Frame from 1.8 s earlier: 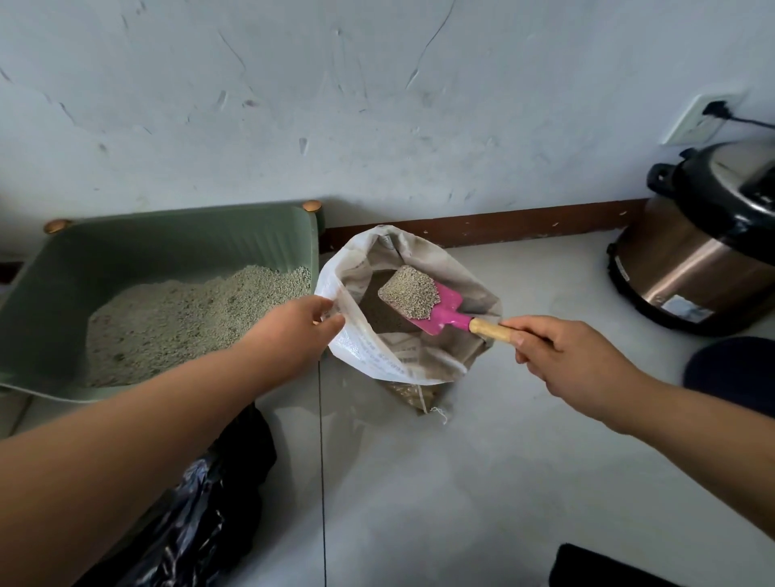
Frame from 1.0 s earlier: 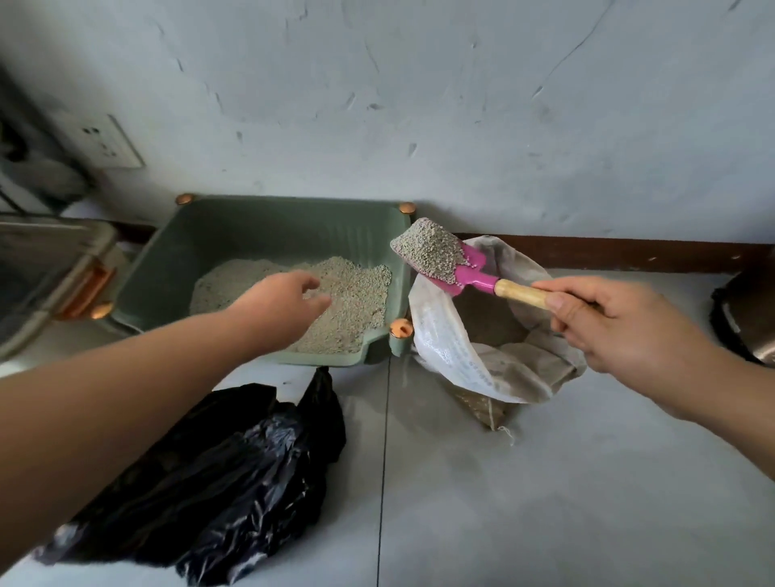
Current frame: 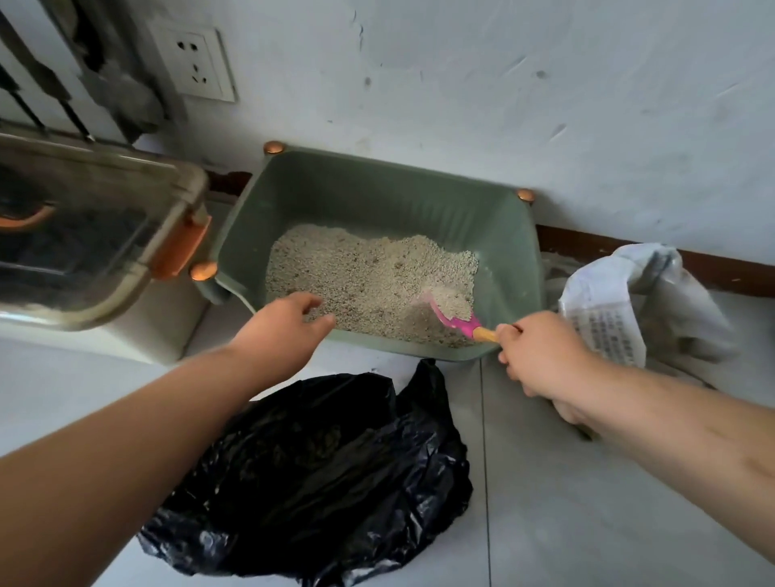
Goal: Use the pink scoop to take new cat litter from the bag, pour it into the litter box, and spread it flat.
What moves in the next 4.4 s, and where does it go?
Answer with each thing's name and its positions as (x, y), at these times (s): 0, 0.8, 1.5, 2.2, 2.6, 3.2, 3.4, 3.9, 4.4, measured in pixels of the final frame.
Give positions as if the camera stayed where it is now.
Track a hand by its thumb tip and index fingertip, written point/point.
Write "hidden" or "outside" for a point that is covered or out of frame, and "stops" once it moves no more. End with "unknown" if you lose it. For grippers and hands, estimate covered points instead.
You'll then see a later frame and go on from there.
pink scoop with wooden handle: (463, 324) (328, 248) (375, 260) (430, 305) (402, 291) (306, 245) (320, 296) (385, 298) (332, 250)
left hand: (333, 312)/(320, 297) (258, 328)/(256, 313) (273, 341)/(272, 325) (295, 343)/(291, 325) (288, 339)/(284, 321) (249, 342)/(249, 323) (256, 341)/(255, 325) (278, 342)/(275, 325) (293, 336)/(290, 320)
right hand: (503, 322)/(504, 350) (356, 250)/(354, 262) (413, 275)/(409, 289) (478, 314)/(472, 322) (444, 300)/(435, 301) (336, 264)/(335, 271) (363, 300)/(359, 311) (436, 294)/(424, 302) (377, 263)/(365, 256)

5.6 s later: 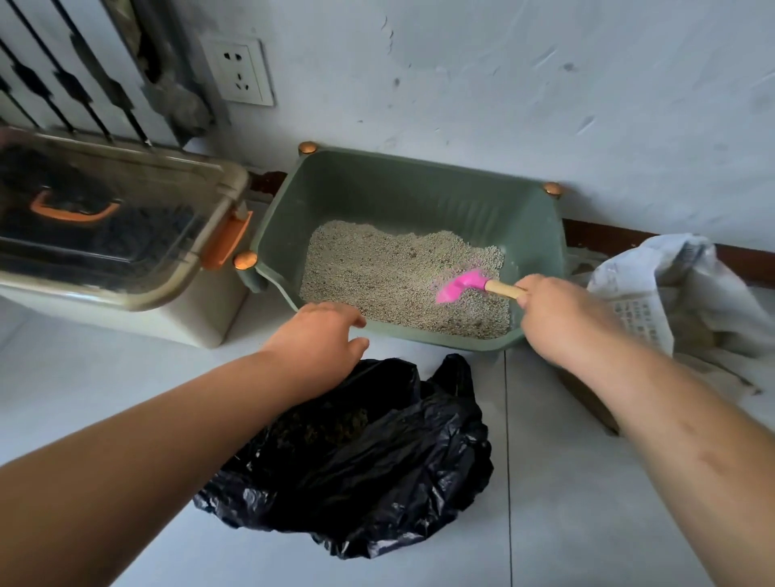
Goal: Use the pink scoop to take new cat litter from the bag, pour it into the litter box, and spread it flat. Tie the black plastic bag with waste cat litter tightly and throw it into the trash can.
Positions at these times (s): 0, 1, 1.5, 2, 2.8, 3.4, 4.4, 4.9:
pink scoop with wooden handle: (475, 281) (577, 254) outside (703, 308) hidden hidden hidden hidden
black plastic bag: (357, 454) (357, 454) (357, 454) (357, 454) (352, 455) (361, 439) (354, 421) (381, 432)
left hand: (365, 332)/(363, 312) (440, 335)/(441, 320) (518, 352)/(517, 333) (475, 350)/(472, 332) (299, 464)/(253, 413) (288, 322)/(328, 260) (278, 181)/(317, 165) (408, 384)/(410, 321)
right hand: (532, 298)/(517, 293) (605, 303)/(602, 315) outside/(765, 440) (753, 364)/(680, 406) (422, 382)/(446, 403) (398, 260)/(403, 267) (366, 325)/(411, 193) (416, 242)/(376, 282)

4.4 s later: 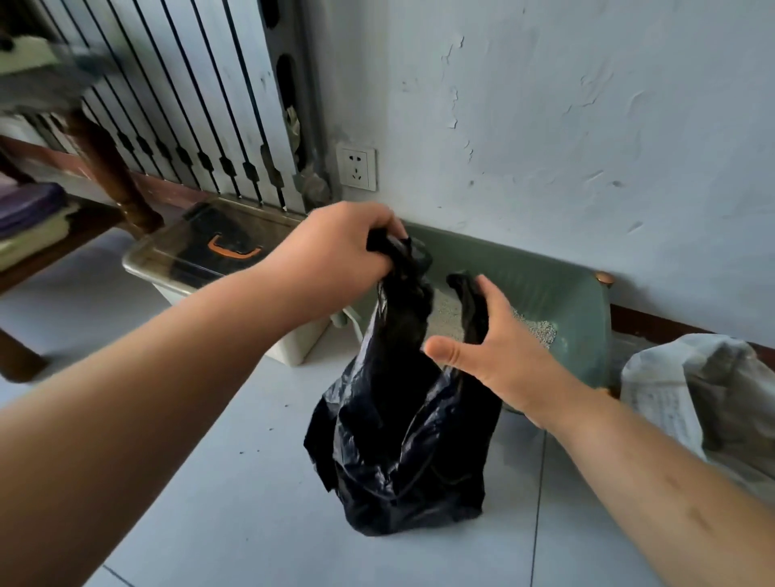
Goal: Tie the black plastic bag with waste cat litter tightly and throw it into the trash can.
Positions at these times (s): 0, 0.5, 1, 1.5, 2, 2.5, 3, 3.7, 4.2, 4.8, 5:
black plastic bag: (402, 424) (420, 439) (409, 437) (391, 454) (395, 473) (398, 464) (423, 469) (485, 353) hidden hidden hidden
left hand: (384, 254)/(408, 247) (445, 402)/(454, 360) (423, 307)/(449, 343) (319, 373)/(325, 381) (408, 440)/(418, 370) (392, 405)/(387, 392) (411, 422)/(414, 413) (471, 247)/(499, 254) unknown
right hand: (423, 347)/(467, 269) (463, 301)/(433, 325) (459, 389)/(436, 344) (501, 427)/(501, 415) (439, 418)/(447, 358) (433, 415)/(437, 386) (455, 441)/(451, 432) (611, 309)/(596, 319) unknown

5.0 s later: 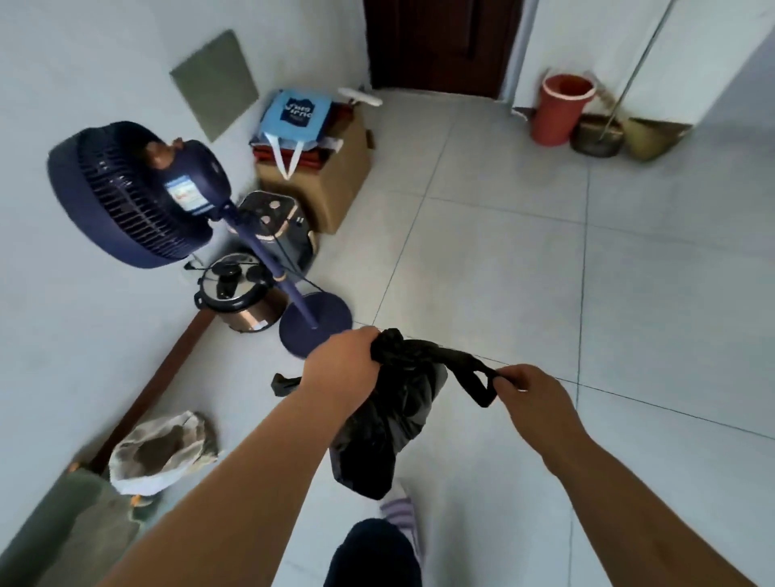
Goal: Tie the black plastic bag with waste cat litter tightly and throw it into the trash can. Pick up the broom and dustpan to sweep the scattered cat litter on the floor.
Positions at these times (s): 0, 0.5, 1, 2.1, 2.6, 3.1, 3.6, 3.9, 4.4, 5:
black plastic bag: (387, 405) (499, 253) (575, 164) (599, 60) (576, 76) (566, 92) stops
left hand: (368, 348)/(375, 347) (523, 192)/(525, 198) (605, 92)/(604, 97) outside/(618, 2) (586, 30)/(585, 31) (579, 49)/(574, 54) (594, 44)/(584, 52) (616, 36)/(607, 43) (668, 26)/(658, 34) (668, 45)/(646, 56)
right hand: (499, 381)/(491, 381) (643, 251)/(634, 254) (729, 142)/(718, 146) (679, 11)/(674, 15) (636, 41)/(633, 43) (632, 57)/(629, 59) (650, 48)/(645, 51) (669, 38)/(666, 43) (708, 25)/(705, 24) (692, 52)/(690, 56)

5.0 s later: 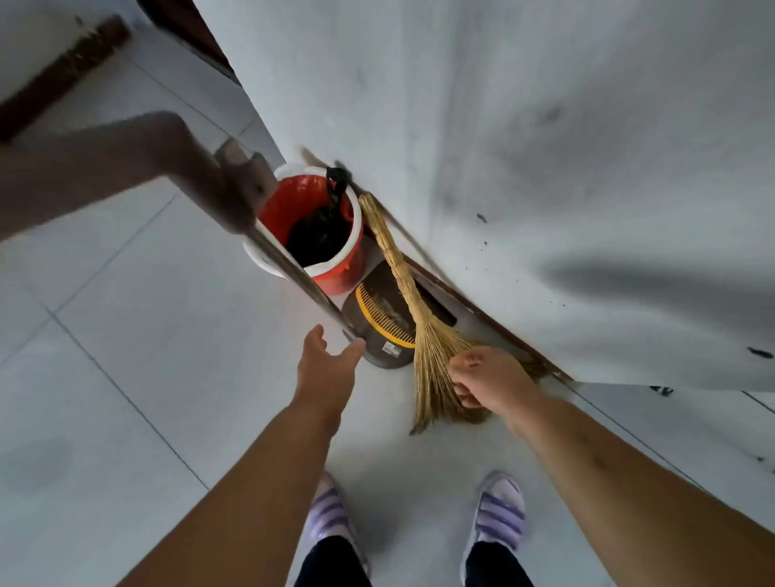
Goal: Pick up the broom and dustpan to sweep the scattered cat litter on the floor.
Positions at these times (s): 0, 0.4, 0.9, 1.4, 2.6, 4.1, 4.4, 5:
straw broom: (429, 327) (424, 322) (421, 327) (434, 375) outside outside outside outside
long-handled brown dustpan with yellow comb: (387, 317) (387, 317) (385, 323) (394, 316) outside outside outside outside
left hand: (364, 334)/(321, 320) (374, 334)/(335, 336) (362, 309)/(334, 298) (333, 282)/(340, 296) outside unknown
right hand: (454, 368)/(449, 373) (402, 319)/(423, 300) (391, 298)/(406, 281) (450, 366)/(432, 360) outside outside outside outside

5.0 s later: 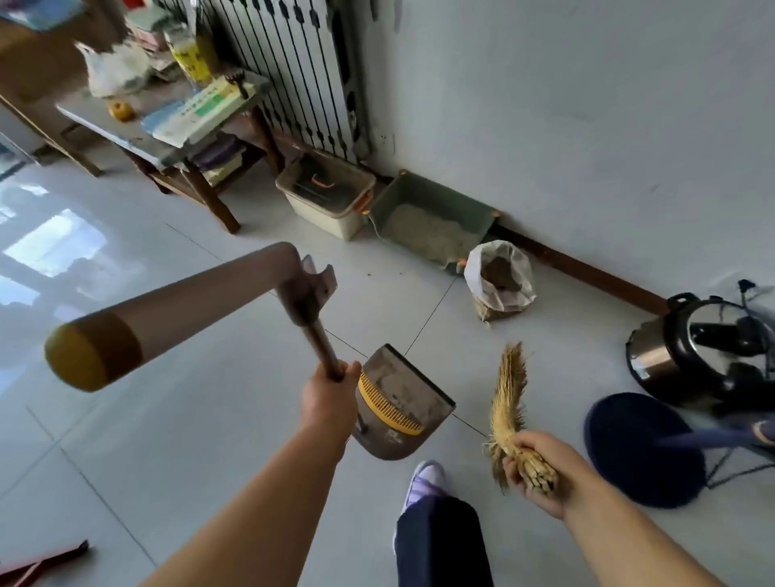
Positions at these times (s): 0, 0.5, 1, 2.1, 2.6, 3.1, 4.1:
straw broom: (509, 424) (513, 348) (440, 336) (359, 257) (344, 246) (368, 254) (337, 259)
long-handled brown dustpan with yellow comb: (397, 403) (396, 298) (368, 277) (292, 216) (277, 217) (278, 221) (244, 236)
left hand: (354, 361)/(355, 375) (364, 278)/(367, 288) (342, 267)/(340, 273) (258, 218)/(261, 222) (240, 223)/(241, 224) (242, 229)/(242, 229) (208, 243)/(208, 244)
right hand: (507, 446)/(499, 443) (498, 357)/(499, 354) (419, 360)/(420, 356) (355, 271)/(358, 280) (347, 260)/(349, 267) (360, 269)/(364, 281) (349, 274)/(357, 271)

